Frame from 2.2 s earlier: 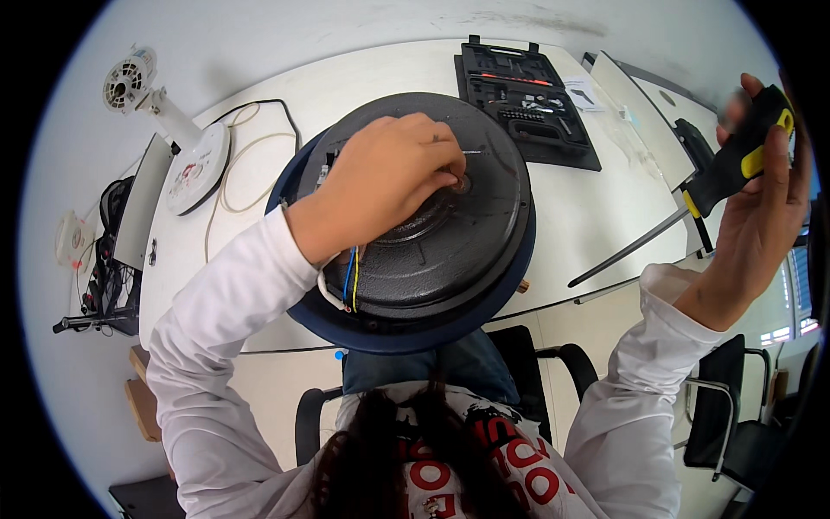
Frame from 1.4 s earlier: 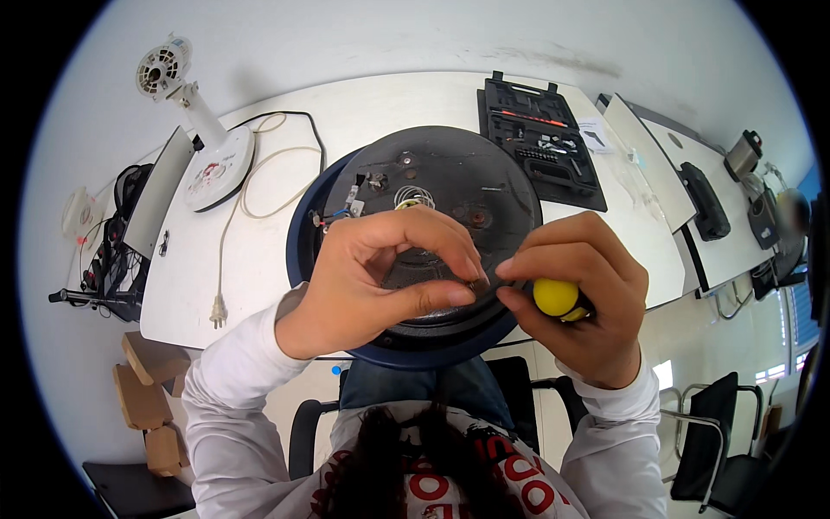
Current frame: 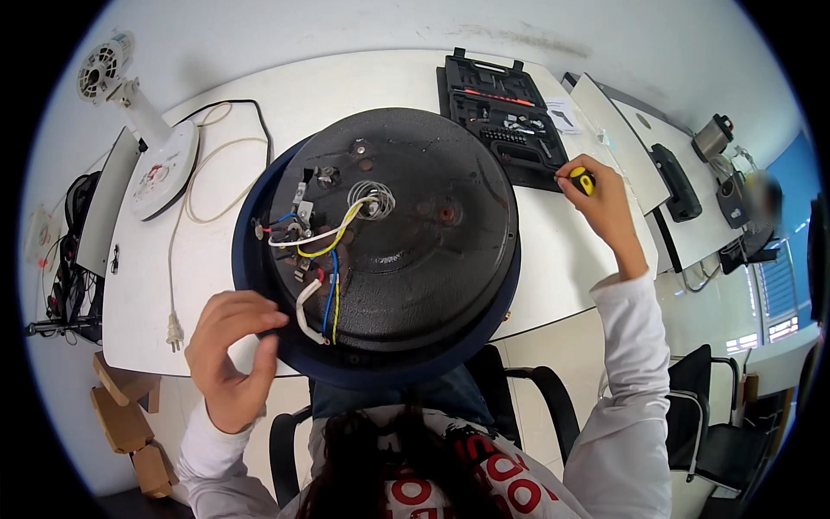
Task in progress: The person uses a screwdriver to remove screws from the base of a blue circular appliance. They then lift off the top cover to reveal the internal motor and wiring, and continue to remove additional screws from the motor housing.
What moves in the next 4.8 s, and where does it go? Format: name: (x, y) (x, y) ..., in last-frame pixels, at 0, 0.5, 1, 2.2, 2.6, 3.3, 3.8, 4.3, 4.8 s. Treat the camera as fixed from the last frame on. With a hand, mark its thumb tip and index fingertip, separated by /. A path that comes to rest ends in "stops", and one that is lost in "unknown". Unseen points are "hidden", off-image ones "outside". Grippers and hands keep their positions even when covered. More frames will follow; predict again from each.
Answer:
black and yellow screwdriver: (581, 180) (534, 185) (542, 189) (503, 43) (478, 28) (455, 31) (418, 27) (431, 19) (421, 9)
small metal screw: (361, 148) (361, 148) (361, 148) (361, 148) (361, 148) (360, 152) (341, 155) (363, 150) (367, 150)
left hand: (274, 338)/(268, 321) (232, 323)/(218, 298) (223, 311)/(217, 295) (276, 352)/(247, 268) (316, 378)/(251, 270) unknown
right hand: (560, 185)/(563, 178) (525, 184)/(531, 180) (533, 189)/(536, 179) unknown

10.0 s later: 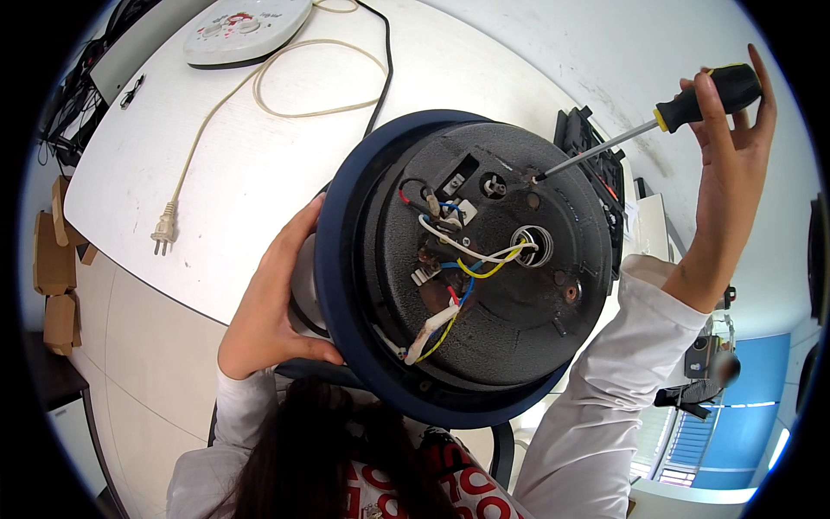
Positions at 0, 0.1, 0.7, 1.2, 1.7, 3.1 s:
black and yellow screwdriver: (665, 118) (666, 120) (656, 106) (659, 108) (661, 98) (635, 314)
small metal screw: (534, 179) (536, 180) (537, 180) (537, 177) (534, 174) (597, 244)
right hand: (702, 80)/(733, 57) (704, 86)/(732, 59) (697, 91)/(723, 65) (699, 93)/(720, 69) (710, 85)/(719, 61) (644, 332)/(659, 338)

